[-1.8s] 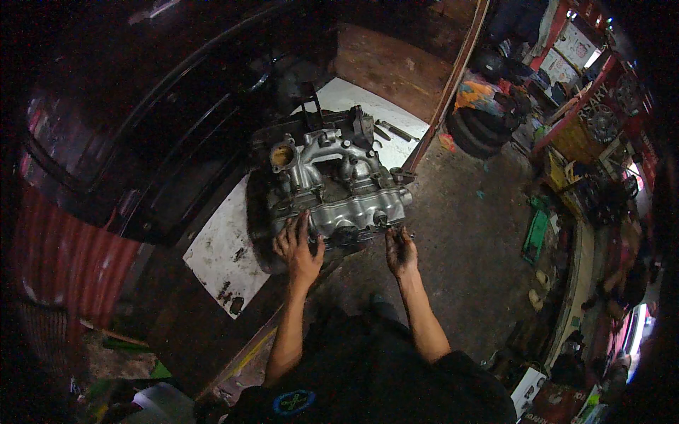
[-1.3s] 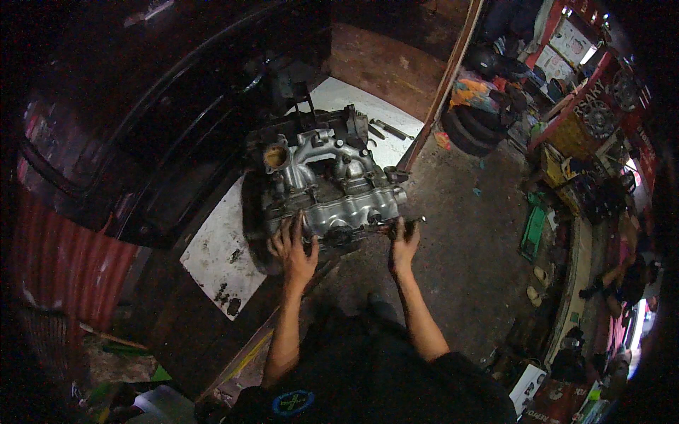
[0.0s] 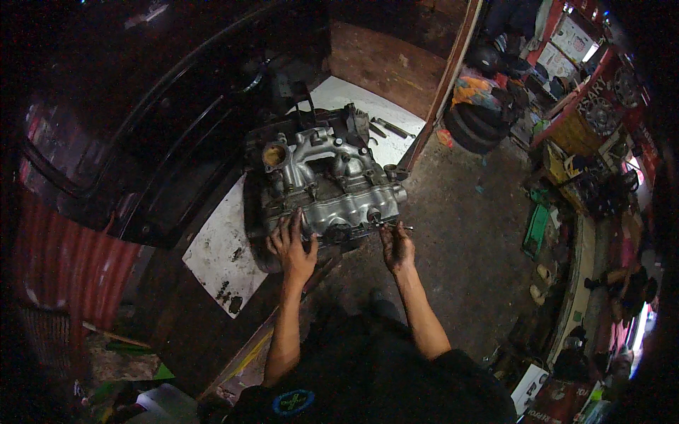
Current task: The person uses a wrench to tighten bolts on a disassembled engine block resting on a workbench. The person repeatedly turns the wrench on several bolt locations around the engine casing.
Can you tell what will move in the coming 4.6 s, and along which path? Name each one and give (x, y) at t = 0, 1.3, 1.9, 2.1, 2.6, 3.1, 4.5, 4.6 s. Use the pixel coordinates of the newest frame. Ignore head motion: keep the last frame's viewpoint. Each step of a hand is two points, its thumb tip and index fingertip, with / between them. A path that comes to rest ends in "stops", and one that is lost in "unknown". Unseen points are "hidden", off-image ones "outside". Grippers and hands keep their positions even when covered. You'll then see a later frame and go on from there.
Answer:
silver combination wrench: (396, 225) (408, 223) (396, 224) (394, 226) (379, 231) (397, 239) (335, 234) (335, 234)
right hand: (402, 223)/(391, 222) (414, 221)/(409, 223) (404, 222)/(393, 222) (400, 224)/(390, 223) (377, 237)/(375, 219) (400, 237)/(399, 234) (382, 229)/(371, 216) (381, 229)/(370, 216)

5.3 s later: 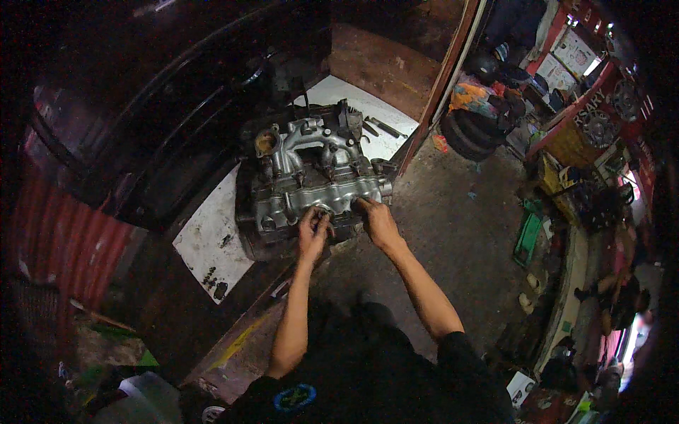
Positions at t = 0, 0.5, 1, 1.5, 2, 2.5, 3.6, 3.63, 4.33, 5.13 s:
dark valve cover bolt: (359, 204) (358, 203) (359, 206) (357, 207) (358, 207) (358, 205) (358, 212) (358, 212) (359, 208) (383, 219)
right hand: (368, 218)/(355, 200) (367, 218)/(358, 201) (369, 217)/(368, 203) (369, 222)/(364, 205) (368, 225)/(359, 208) (370, 221)/(356, 205) (372, 230)/(356, 216) (372, 230)/(356, 215) (371, 226)/(358, 209) (398, 247)/(386, 235)

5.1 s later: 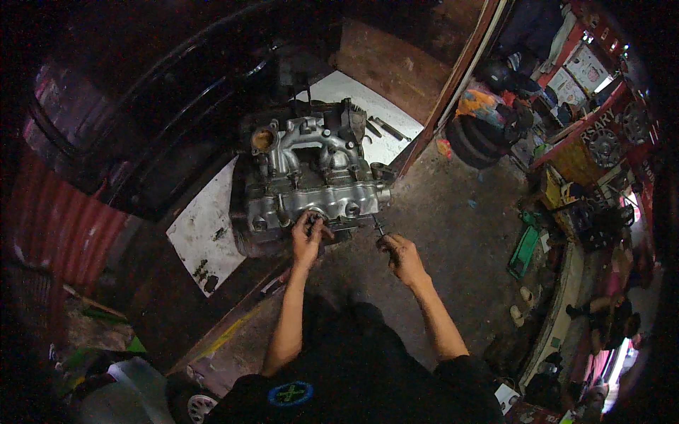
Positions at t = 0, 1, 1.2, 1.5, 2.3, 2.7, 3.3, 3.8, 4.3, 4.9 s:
silver combination wrench: (314, 220) (266, 329) (250, 356) (243, 379) (203, 327) (189, 297) (203, 301) (197, 300) (278, 295) (347, 292)
dark valve cover bolt: (379, 227) (285, 330) (279, 356) (268, 375) (221, 327) (198, 269) (196, 262) (202, 265) stops
left hand: (323, 219)/(321, 214) (276, 323)/(274, 321) (260, 350)/(258, 348) (251, 374)/(250, 372) (204, 327)/(201, 320) (191, 292)/(188, 288) (192, 288)/(197, 286) (187, 286)/(188, 282) (269, 290)/(266, 283) (329, 292)/(328, 288)
right hand: (392, 255)/(380, 242) (303, 335)/(290, 321) (284, 357)/(278, 351) (272, 374)/(270, 368) (228, 335)/(225, 325) (208, 269)/(203, 264) (203, 262)/(199, 258) (242, 299)/(240, 295) (284, 306)/(286, 302) (357, 295)/(357, 292)

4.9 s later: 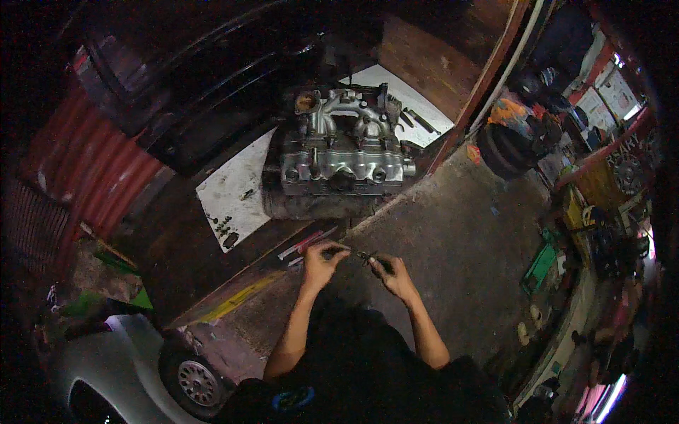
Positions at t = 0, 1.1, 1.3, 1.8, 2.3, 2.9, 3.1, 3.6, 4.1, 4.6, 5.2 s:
silver combination wrench: (363, 257) (394, 230) (401, 220) (397, 221) (395, 215) (391, 213) (388, 213) (385, 219) (387, 218) (433, 199) (390, 216)
left hand: (345, 253)/(345, 249) (332, 212)/(336, 212) (349, 207)/(353, 207) (349, 199)/(350, 199) (338, 184)/(333, 168) stops
right hand: (372, 260)/(372, 261) (403, 225)/(399, 226) (412, 221)/(410, 223) (402, 225)/(403, 221) (395, 216)/(398, 212) (390, 215)/(392, 211) (387, 215)/(388, 212) (381, 223)/(383, 215) (383, 229)/(386, 220) (435, 212)/(434, 198) (389, 213)/(391, 214)

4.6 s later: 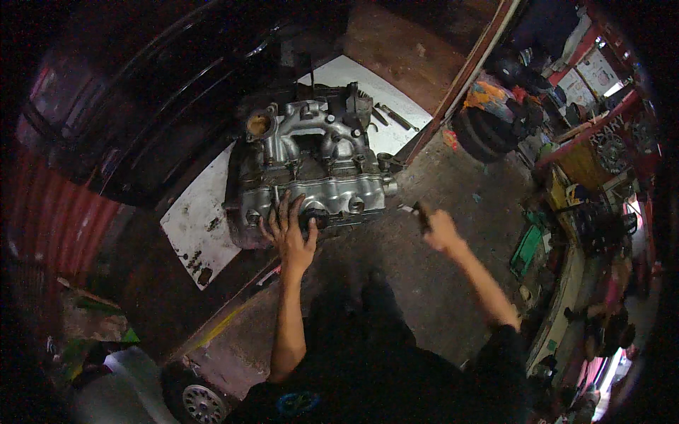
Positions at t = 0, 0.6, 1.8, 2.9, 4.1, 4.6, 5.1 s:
silver combination wrench: (416, 212) (369, 233) (371, 232) (374, 229) (381, 224) (383, 225) (365, 236)
right hand: (419, 226)/(417, 210) (369, 231)/(370, 229) (371, 230)/(371, 223) (368, 231)/(369, 231) (388, 229)/(390, 228) (387, 230)/(384, 225) (364, 237)/(361, 243)

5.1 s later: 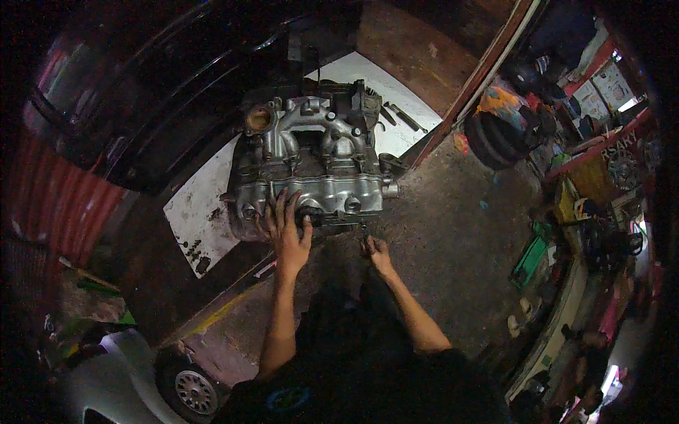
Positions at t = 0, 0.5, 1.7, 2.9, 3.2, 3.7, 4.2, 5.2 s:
silver combination wrench: (367, 236) (358, 235) (392, 232) (385, 223) (386, 233) (360, 238) (352, 238) (381, 235)
right hand: (365, 237)/(363, 243) (363, 231)/(356, 242) (393, 229)/(393, 229) (393, 227)/(390, 215) (385, 235)/(387, 229) (363, 233)/(357, 239) (359, 229)/(346, 235) (387, 234)/(386, 232)

